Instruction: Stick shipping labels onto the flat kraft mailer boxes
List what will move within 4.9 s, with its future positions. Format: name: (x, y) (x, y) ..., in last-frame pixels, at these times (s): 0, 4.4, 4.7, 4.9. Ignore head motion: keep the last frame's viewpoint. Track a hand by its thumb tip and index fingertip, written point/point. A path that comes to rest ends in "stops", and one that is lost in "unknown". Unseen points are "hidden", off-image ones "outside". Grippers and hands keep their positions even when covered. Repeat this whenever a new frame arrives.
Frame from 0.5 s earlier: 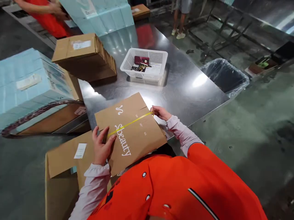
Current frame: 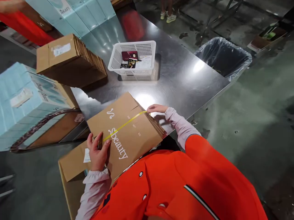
stack of flat kraft mailer boxes: (125, 133) (104, 155) stops
strip of shipping labels: hidden (130, 180) (124, 201) (122, 192)
left hand: (110, 139)/(103, 134) (132, 181)/(132, 177) (126, 206)/(127, 195) (123, 202)/(125, 193)

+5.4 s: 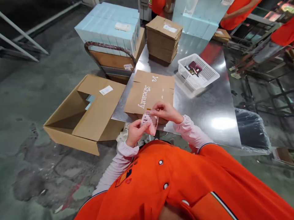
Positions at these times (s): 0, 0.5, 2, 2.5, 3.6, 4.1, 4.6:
strip of shipping labels: (149, 123) (149, 112) (137, 79) (169, 115) (129, 113) hidden hidden
flat kraft mailer box: (151, 93) (151, 93) (170, 82) (199, 111) stops
flat kraft mailer box: hidden hidden hidden (154, 93) (154, 93) (155, 86) (197, 111)
left hand: (150, 123)/(148, 125) (155, 121)/(153, 117) (141, 97)/(138, 94) (167, 123)/(163, 114) (130, 121)/(132, 124) unknown
right hand: (149, 113)/(153, 113) (150, 93)/(154, 93) (198, 100)/(199, 95) (166, 120)/(162, 116) (147, 118)/(143, 107) (175, 101)/(177, 96) (170, 123)/(172, 107)

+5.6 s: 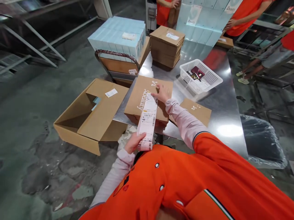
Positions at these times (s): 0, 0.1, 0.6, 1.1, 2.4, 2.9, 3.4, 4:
strip of shipping labels: (147, 122) (145, 133) (147, 117) (149, 96) (145, 127) (137, 101) (149, 98) (153, 125)
flat kraft mailer box: (149, 98) (149, 98) (151, 99) (195, 99) (192, 114) (192, 114) hidden hidden
flat kraft mailer box: hidden hidden hidden (151, 98) (151, 98) (152, 99) (193, 102) (196, 118)
right hand: (151, 92)/(156, 86) (150, 93)/(156, 83) (163, 107)/(163, 104) (206, 111)/(211, 108) (145, 99)/(151, 86) (163, 106)/(167, 102) (202, 111)/(210, 108) (153, 118)/(152, 116)

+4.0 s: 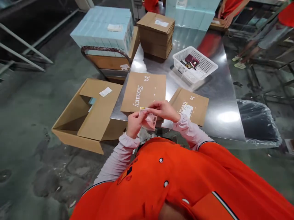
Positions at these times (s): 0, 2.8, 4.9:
strip of shipping labels: (148, 119) (154, 125) (138, 88)
flat kraft mailer box: hidden (148, 94) (189, 91)
left hand: (148, 111)/(147, 115) (155, 119)/(153, 117) (140, 95)/(139, 93)
right hand: (147, 112)/(147, 110) (158, 120)/(152, 114) (201, 102)/(207, 101)

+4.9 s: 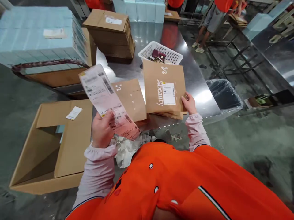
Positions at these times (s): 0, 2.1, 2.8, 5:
strip of shipping labels: (108, 103) hidden (134, 127) (116, 104)
flat kraft mailer box: (128, 100) (165, 87) (168, 101) hidden
flat kraft mailer box: hidden (130, 100) (130, 100) (162, 88)
right hand: (178, 95)/(183, 91) (177, 97)/(183, 92) (130, 121)/(130, 119) (179, 99)/(182, 93)

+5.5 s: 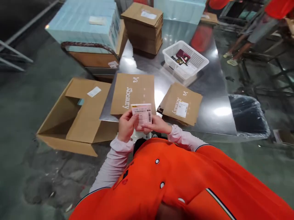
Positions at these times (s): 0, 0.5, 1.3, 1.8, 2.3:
strip of shipping labels: (142, 116) (134, 118) hidden hidden (136, 121)
flat kraft mailer box: (134, 94) (134, 94) (131, 94) (176, 91) (174, 102)
right hand: (140, 124)/(139, 117) (131, 103)/(132, 102) (142, 107)/(144, 102) (186, 103)/(195, 101) (133, 121)/(133, 117)

